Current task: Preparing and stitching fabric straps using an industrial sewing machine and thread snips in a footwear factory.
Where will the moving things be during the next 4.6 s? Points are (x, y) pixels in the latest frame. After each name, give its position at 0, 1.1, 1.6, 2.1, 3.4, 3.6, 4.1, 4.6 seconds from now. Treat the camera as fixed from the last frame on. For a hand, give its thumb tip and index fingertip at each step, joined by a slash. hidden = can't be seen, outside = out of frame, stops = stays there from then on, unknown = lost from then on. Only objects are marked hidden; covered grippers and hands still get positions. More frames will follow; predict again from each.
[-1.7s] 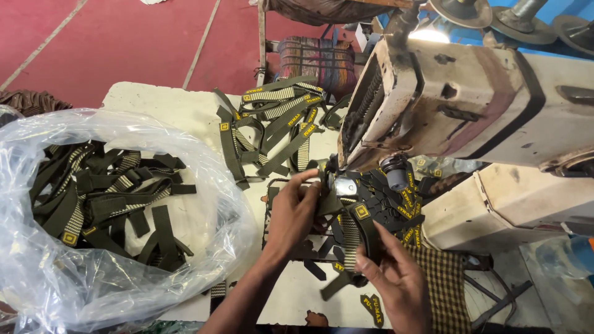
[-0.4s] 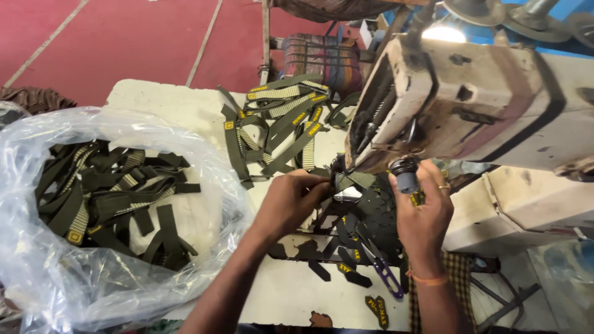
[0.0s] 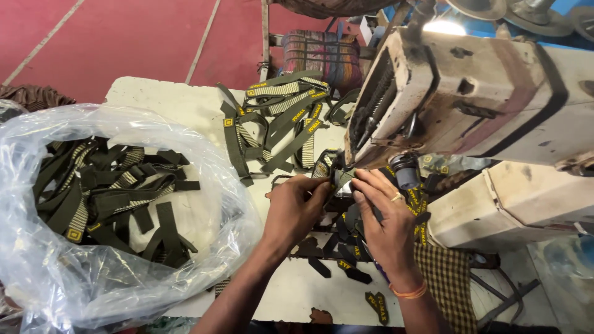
olive sandal strap with striped band: (334, 178) (332, 201) (331, 204) (317, 189) (299, 187) stops
olive sandal strap with striped band: (167, 237) (167, 237) (167, 237) (167, 237) (171, 241) (160, 191) (303, 256) (355, 271)
black and yellow PUMAX label: hidden hidden hidden hidden (421, 251) (409, 248) (336, 322) (384, 258)
left hand: (325, 188)/(329, 179) (330, 198)/(325, 182) (332, 194)/(327, 179) (319, 165)/(320, 157) (169, 254)/(160, 252) (155, 203)/(140, 184) (275, 235)/(300, 224) (352, 292)/(345, 304)
right hand: (354, 192)/(349, 181) (573, 217)/(583, 202) unknown

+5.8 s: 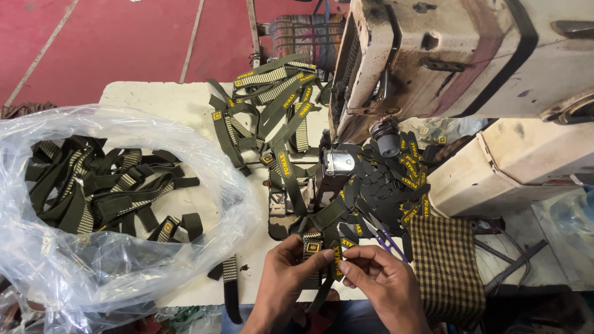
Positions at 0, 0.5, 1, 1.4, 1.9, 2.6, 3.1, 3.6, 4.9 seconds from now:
olive sandal strap with striped band: (320, 243) (317, 240) (313, 232) (313, 187) (310, 184) (306, 176) (310, 175) (312, 176) (305, 211)
purple thread snips: (385, 241) (385, 241) (385, 241) (385, 241) (385, 241) (385, 241) (385, 241) (385, 241) (398, 245)
black and yellow PUMAX label: (338, 260) (332, 259) (326, 245) (323, 183) (323, 181) (321, 169) (310, 153) (309, 154) (312, 180)
left hand: (327, 256)/(324, 251) (322, 254)/(320, 247) (318, 242)/(316, 238) (314, 178)/(315, 178) (317, 176)/(316, 176) (313, 169)/(315, 167) (314, 164)/(313, 162) (289, 176)/(273, 165) (267, 218)/(283, 238)
right hand: (345, 272)/(345, 259) (342, 272)/(343, 260) (336, 263)/(335, 249) (333, 199)/(333, 186) (330, 198)/(332, 184) (324, 217)/(332, 186) (348, 206)/(348, 183) (361, 194)/(359, 179) (408, 252)/(404, 242)

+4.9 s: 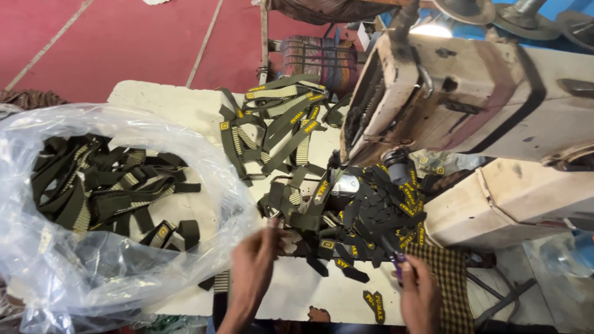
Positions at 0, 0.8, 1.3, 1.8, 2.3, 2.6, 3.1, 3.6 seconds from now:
olive sandal strap with striped band: (281, 198) (274, 160) (288, 87) (286, 128) stops
olive sandal strap with striped band: (317, 212) (317, 212) (317, 212) (338, 224) (344, 238) (349, 228) (368, 195) (371, 190)
purple thread snips: (396, 260) (341, 224) (381, 232) (380, 253) stops
left hand: (274, 222)/(287, 243) (276, 191)/(273, 168) (295, 131)/(278, 99) (329, 202)/(330, 185) (327, 195)/(326, 179) (324, 180)/(325, 162) (326, 180)/(332, 164) (325, 180)/(326, 166)
right hand: (406, 268)/(402, 258) (326, 221)/(331, 202) (366, 235)/(375, 220) (371, 238)/(349, 216) (350, 277)/(345, 240) (354, 272)/(354, 232) (404, 235)/(404, 212) (407, 213)/(411, 198)

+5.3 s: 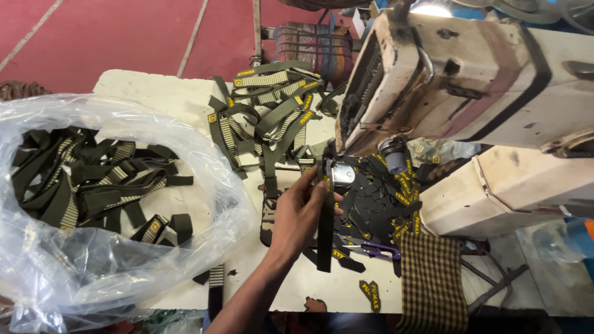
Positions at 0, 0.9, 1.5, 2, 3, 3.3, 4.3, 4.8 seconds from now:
olive sandal strap with striped band: (325, 190) (295, 167) (282, 181) stops
olive sandal strap with striped band: (162, 228) (162, 228) (170, 228) (311, 244) (343, 267) (319, 242) (314, 252) (303, 210)
black and yellow PUMAX label: (328, 184) (286, 153) (276, 173) stops
black and yellow PUMAX label: hidden hidden (416, 210) (398, 220) (346, 249) (374, 259) (327, 268) (318, 217)
left hand: (324, 184)/(319, 169) (291, 182)/(278, 161) (220, 223)/(199, 240) (336, 315)/(332, 305) (343, 286)/(329, 296) (315, 250)/(325, 255) (321, 262)/(320, 255) (310, 214)/(308, 211)

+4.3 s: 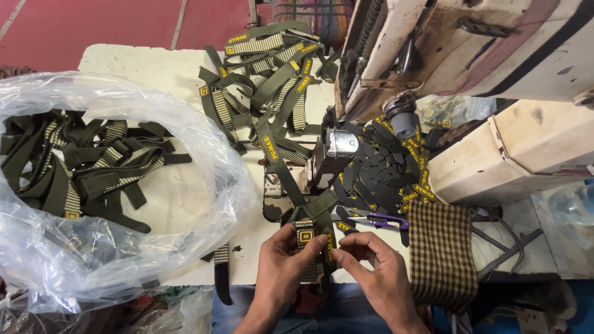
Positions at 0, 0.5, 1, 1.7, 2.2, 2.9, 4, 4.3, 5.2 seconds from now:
olive sandal strap with striped band: (277, 156) (277, 156) (277, 156) (277, 156) (277, 156) (277, 156) (277, 156) (277, 156) (244, 98)
olive sandal strap with striped band: (314, 232) (299, 190) (304, 173) (303, 154) (305, 145) (306, 144) (319, 190) (300, 191) (300, 191)
purple thread snips: (381, 220) (381, 220) (381, 220) (381, 220) (381, 220) (381, 220) (373, 224) (408, 220) (305, 193)
black and yellow PUMAX label: (329, 247) (316, 196) (323, 169) (322, 150) (312, 126) (307, 131) (313, 148) (315, 154) (315, 154)
left hand: (322, 243)/(320, 235) (307, 193)/(306, 189) (324, 159)/(317, 161) (314, 151)/(317, 145) (311, 141)/(311, 138) (286, 141)/(279, 134) (311, 150)/(314, 137) (282, 184)/(294, 211) (257, 133)/(249, 114)
right hand: (336, 259)/(338, 248) (328, 218)/(328, 207) (324, 183)/(331, 169) (324, 190)/(331, 159) (342, 185)/(344, 161) (355, 173)/(360, 158) (378, 235)/(380, 220) (418, 222)/(409, 212) (315, 190)/(322, 164)

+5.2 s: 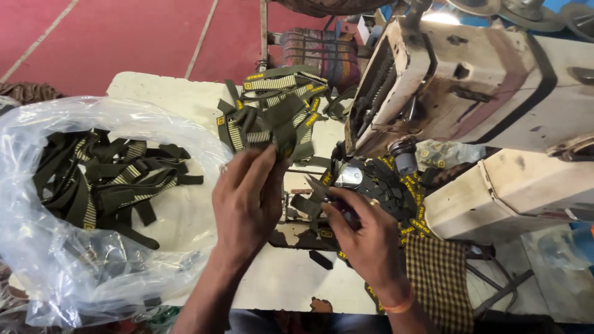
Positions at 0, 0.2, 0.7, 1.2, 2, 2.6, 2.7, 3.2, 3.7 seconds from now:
olive sandal strap with striped band: (274, 130) (275, 102) (279, 127) stops
olive sandal strap with striped band: (316, 204) (316, 204) (339, 205) (347, 219) (372, 177) (369, 174) (369, 176) (343, 167) (329, 183)
purple thread snips: (340, 204) (378, 213) (379, 232) (379, 232) (379, 232) (379, 232) (379, 232) (379, 232) (389, 244)
black and yellow PUMAX label: hidden (282, 121) (277, 140) stops
left hand: (281, 159)/(277, 143) (289, 127)/(280, 112) (324, 189)/(328, 178) (328, 179)/(329, 169) (327, 168)/(327, 156) (329, 150)/(334, 144) (332, 154)/(339, 148) (331, 178)/(337, 167) (329, 184)/(331, 170)
right hand: (326, 211)/(333, 189) (364, 220)/(374, 201) (379, 231)/(359, 211) (353, 259)/(346, 238) (394, 202)/(402, 180) (390, 198)/(402, 181) (391, 202)/(401, 186) (406, 214)/(415, 198) (381, 251)/(383, 239)

